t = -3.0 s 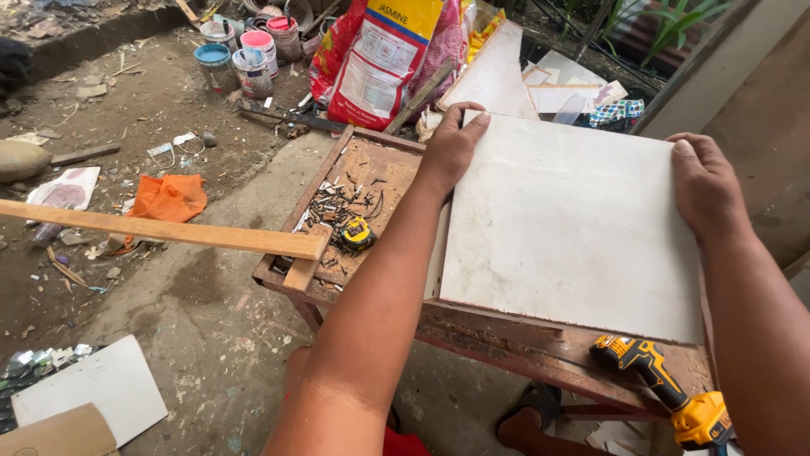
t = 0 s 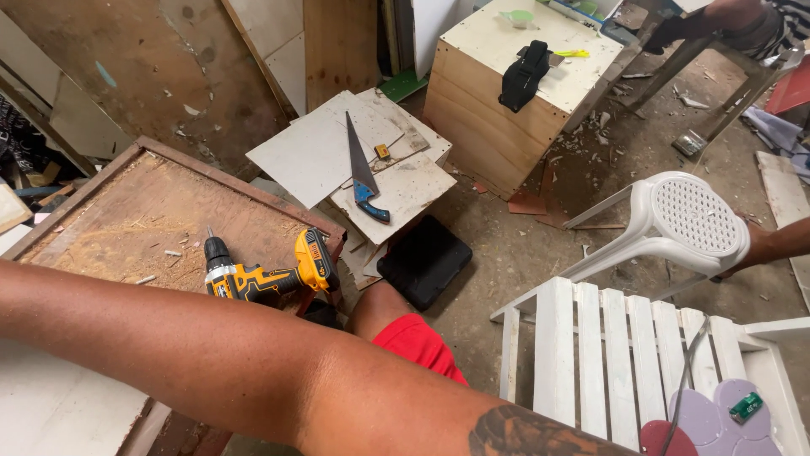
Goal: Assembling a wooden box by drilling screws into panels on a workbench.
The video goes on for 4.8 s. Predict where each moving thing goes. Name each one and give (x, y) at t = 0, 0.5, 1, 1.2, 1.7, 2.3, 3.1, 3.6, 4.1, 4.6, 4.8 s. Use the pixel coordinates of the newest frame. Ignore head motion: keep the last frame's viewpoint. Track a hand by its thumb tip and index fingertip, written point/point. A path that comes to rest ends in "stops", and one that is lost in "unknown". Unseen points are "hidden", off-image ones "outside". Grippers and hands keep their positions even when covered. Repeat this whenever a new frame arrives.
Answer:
white wooden box with cover panel: (63, 403) (59, 413) outside outside outside outside outside outside outside outside outside

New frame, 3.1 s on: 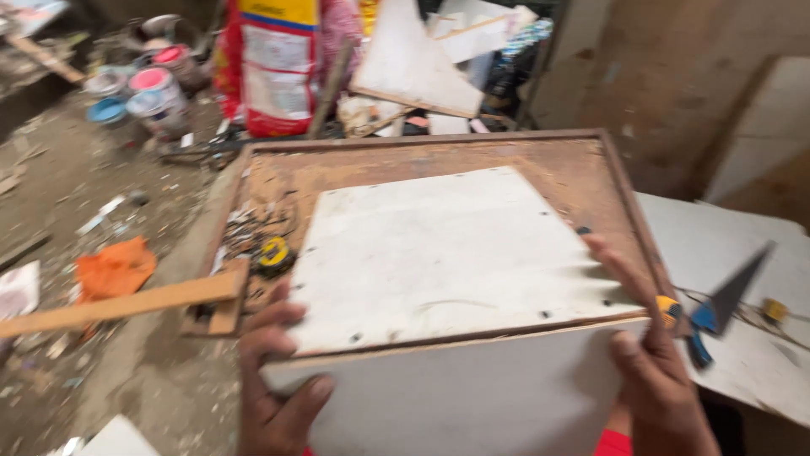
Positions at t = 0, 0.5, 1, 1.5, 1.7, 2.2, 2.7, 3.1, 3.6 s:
white wooden box with cover panel: (449, 329) (441, 310) (443, 317) (433, 318) (436, 316) (437, 316) (439, 304) (437, 293) (436, 205)
left hand: (325, 384)/(288, 349) (324, 357)/(289, 284) (324, 365)/(306, 323) (319, 367)/(302, 337) (318, 365)/(301, 335) (320, 367)/(300, 334) (317, 343)/(298, 311) (312, 208)/(298, 185) (319, 121)/(316, 114)
right hand: (618, 339)/(603, 258) (609, 314)/(610, 226) (608, 311)/(599, 259) (606, 321)/(600, 251) (606, 321)/(604, 249) (608, 326)/(623, 243) (602, 298)/(595, 251) (563, 164)/(559, 153) (515, 81)/(515, 87)

